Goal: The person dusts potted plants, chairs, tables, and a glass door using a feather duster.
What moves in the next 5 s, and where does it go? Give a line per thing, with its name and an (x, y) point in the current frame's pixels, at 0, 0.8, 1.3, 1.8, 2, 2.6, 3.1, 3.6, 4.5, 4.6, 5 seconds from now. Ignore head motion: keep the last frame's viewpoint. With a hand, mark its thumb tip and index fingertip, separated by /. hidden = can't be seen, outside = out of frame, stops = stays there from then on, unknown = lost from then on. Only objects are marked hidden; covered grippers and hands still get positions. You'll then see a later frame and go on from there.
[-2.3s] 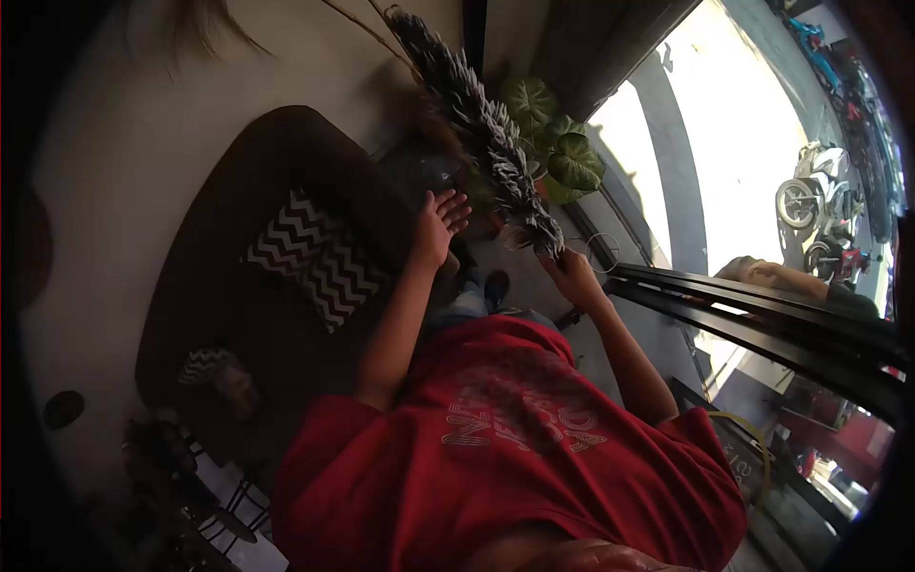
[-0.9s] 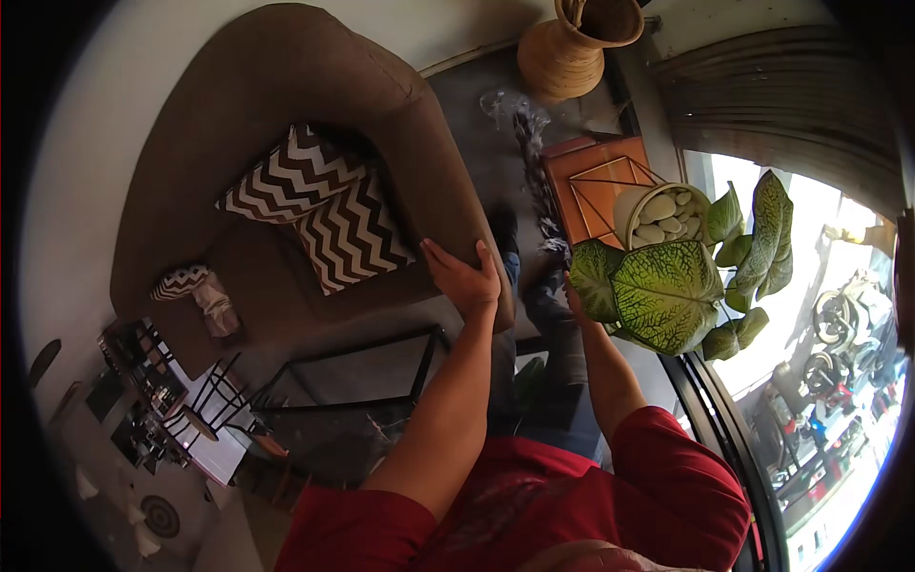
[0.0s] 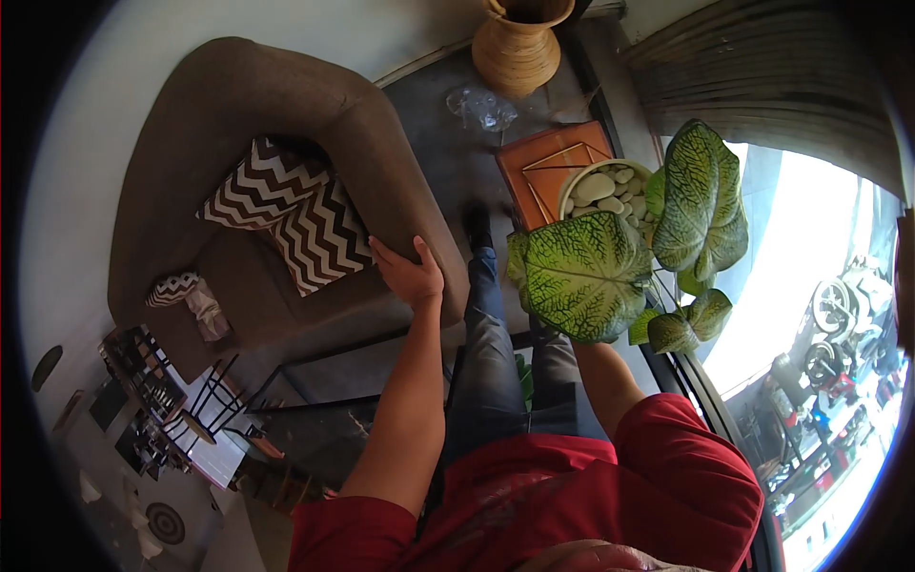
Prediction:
black and white feather duster: hidden hidden hidden (604, 255) (505, 297) (522, 273) (483, 219) (529, 130) (489, 137) (475, 144) (392, 165)
right hand: (553, 308)/(556, 317) (654, 303)/(656, 297) (648, 302)/(649, 297) (580, 298)/(573, 299) (528, 276)/(515, 282) (503, 282)/(489, 290) (482, 252)/(474, 260) (479, 144)/(460, 144) (466, 140)/(453, 137) (460, 146)/(448, 144) (414, 256)/(395, 283)

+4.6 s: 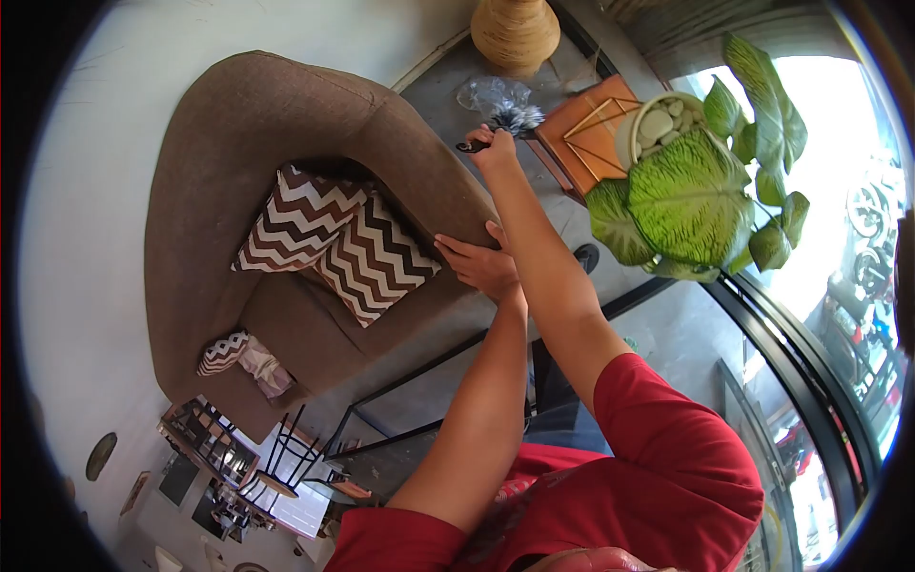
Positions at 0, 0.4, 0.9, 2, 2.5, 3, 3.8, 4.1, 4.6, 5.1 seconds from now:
black and white feather duster: (513, 120) (459, 135) (375, 263) (287, 203) (167, 272) (144, 326) (202, 304) (135, 454) (183, 387) (175, 509)
left hand: (489, 222)/(437, 237) (487, 225)/(435, 238) (390, 348)/(378, 333) (409, 442)/(407, 432) (367, 464)/(369, 458) outside (196, 534)/(193, 532) (235, 486)/(241, 487) (262, 498)/(263, 493) (241, 494)/(243, 491)
right hand: (499, 126)/(487, 126) (503, 233)/(487, 269) (541, 414)/(557, 433) (432, 292)/(462, 291) (289, 334)/(312, 331) (251, 366)/(263, 365) (275, 353)/(289, 354) (186, 437)/(199, 441) (232, 409)/(241, 408) (177, 477)/(184, 476)

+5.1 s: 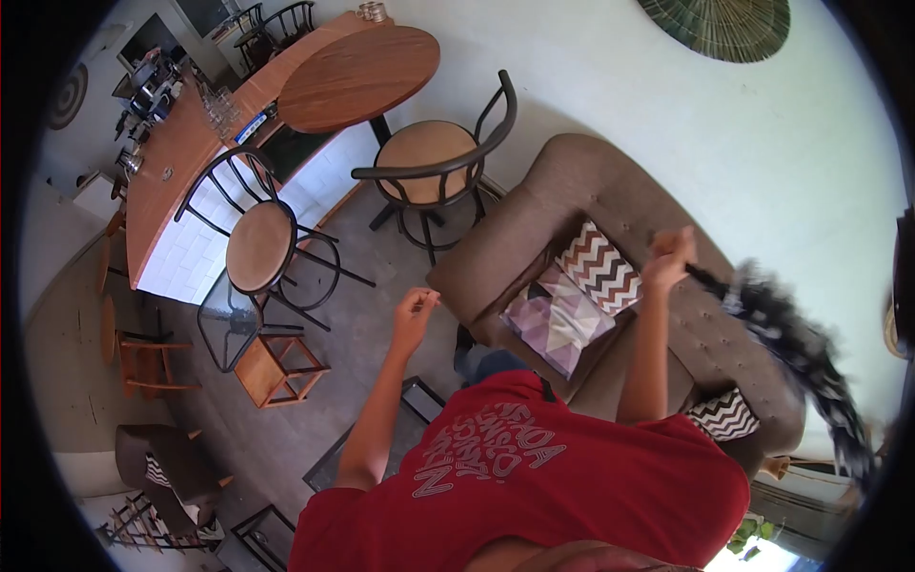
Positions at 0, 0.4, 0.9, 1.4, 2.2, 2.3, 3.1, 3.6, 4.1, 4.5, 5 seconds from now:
black and white feather duster: (789, 343) (616, 165) (647, 119) (455, 116) (438, 100) (409, 129) (382, 139) (387, 130) (371, 131) (349, 155) (306, 148)
left hand: (431, 296)/(435, 300) (382, 191)/(381, 193) (379, 165)/(376, 161) (374, 169)/(367, 169) (370, 169)/(364, 170) (374, 171)/(367, 173) (418, 181)/(411, 176) (417, 180)/(409, 176) (401, 188)/(396, 183) (352, 224)/(350, 227) (193, 167)/(208, 152)
right hand: (683, 236)/(667, 255) (569, 254)/(563, 267) (547, 203)/(546, 226) (459, 189)/(459, 209) (440, 158)/(452, 170) (429, 169)/(441, 181) (416, 152)/(427, 161) (432, 149)/(445, 162) (435, 149)/(447, 158) (413, 147)/(426, 153) (314, 155)/(322, 160)

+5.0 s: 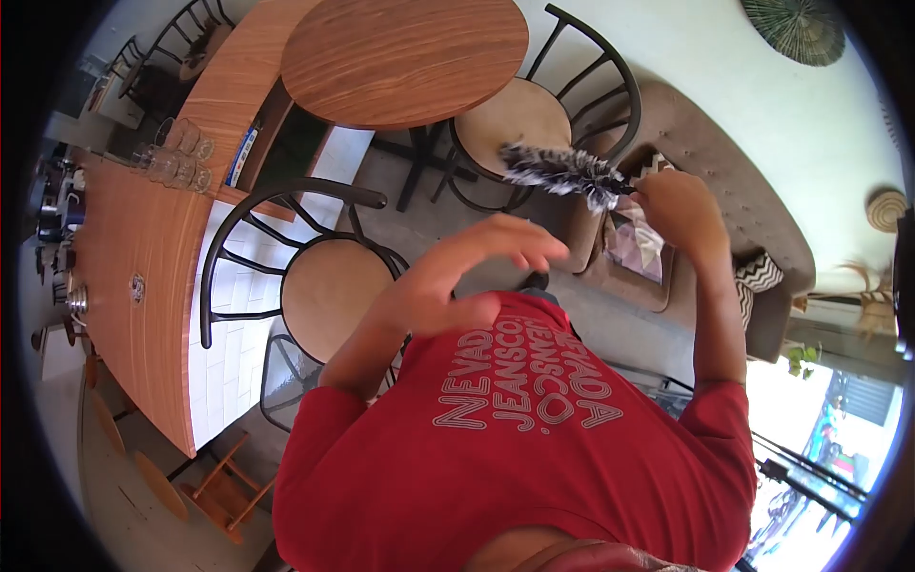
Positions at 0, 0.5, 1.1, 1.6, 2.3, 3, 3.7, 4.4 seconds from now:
black and white feather duster: (565, 172) (557, 177) (492, 298) (568, 370) (620, 402) (615, 355) (668, 394) (722, 406)
left hand: (504, 301)/(543, 253) (345, 531)/outside (487, 307)/(494, 293) (529, 373)/(543, 358) (531, 363)/(535, 350) (574, 301)/(577, 294) (624, 328)/(626, 323) (720, 349)/(718, 345)
right hand: (646, 197)/(651, 201) (619, 257)/(621, 249) (565, 376)/(565, 373) (585, 424)/(585, 429) (582, 433)/(573, 438) (581, 395)/(567, 399) (644, 401)/(644, 398) (700, 415)/(700, 410)

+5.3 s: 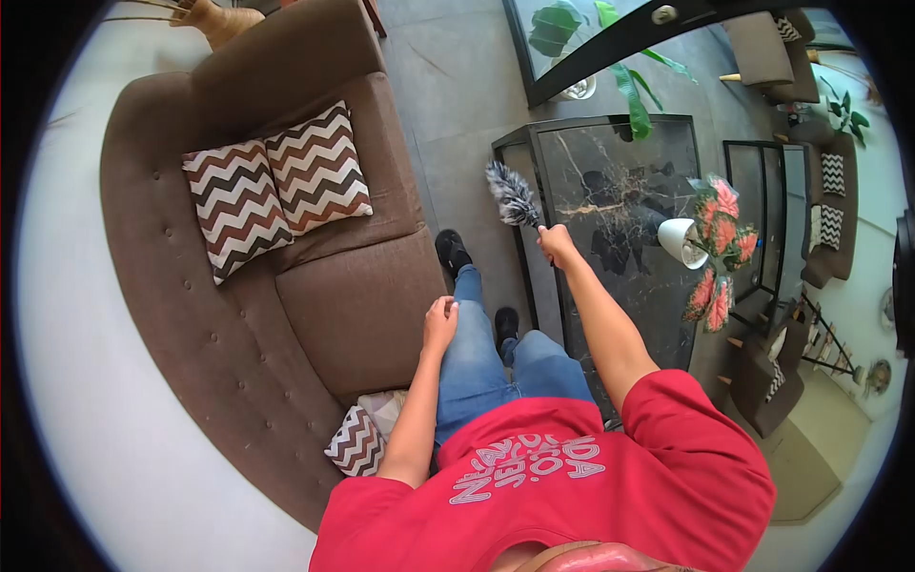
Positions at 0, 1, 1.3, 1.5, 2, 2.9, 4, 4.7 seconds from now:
black and white feather duster: (513, 196) (522, 241) (543, 306) (547, 337) (545, 376) (570, 458) (580, 442) (595, 382)
left hand: (454, 305)/(451, 299) (455, 341)/(451, 336) (486, 385)/(481, 380) (496, 413)/(492, 408) (516, 456)/(512, 450) (495, 488)/(485, 482) (494, 476)/(486, 470) (523, 413)/(510, 404)
right hand: (540, 223)/(542, 241) (538, 265)/(542, 276) (553, 330)/(556, 333) (555, 356)/(558, 360) (553, 395)/(557, 393) (581, 470)/(584, 469) (600, 446)/(603, 442) (610, 404)/(608, 403)

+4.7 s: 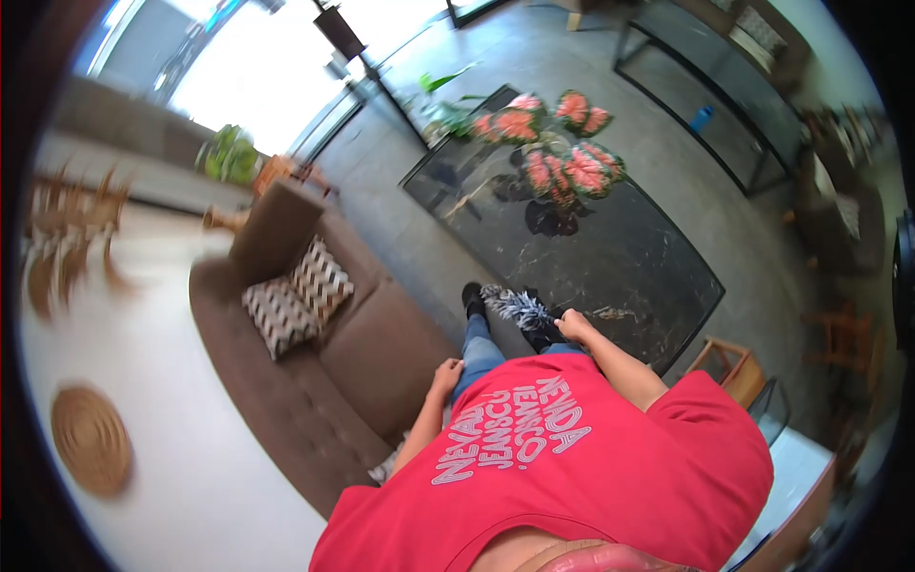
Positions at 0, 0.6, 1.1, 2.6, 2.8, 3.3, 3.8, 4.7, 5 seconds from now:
black and white feather duster: (520, 307) (597, 400) (618, 441) (728, 318) (728, 307) (705, 312) (690, 334) (641, 419) (645, 435)
left hand: (462, 360)/(458, 361) (477, 248)/(471, 244) (559, 351)/(552, 343) (687, 356)/(683, 341) (704, 341)/(707, 322) (699, 338)/(702, 320) (699, 341)/(703, 321) (646, 430)/(657, 412) (631, 449)/(640, 430)
right hand: (556, 322)/(563, 325) (590, 422)/(582, 422) (627, 460)/(623, 462) (710, 360)/(701, 363) (717, 345)/(709, 349) (697, 344)/(691, 350) (684, 364)/(677, 370) (638, 438)/(634, 448) (639, 452)/(635, 458)

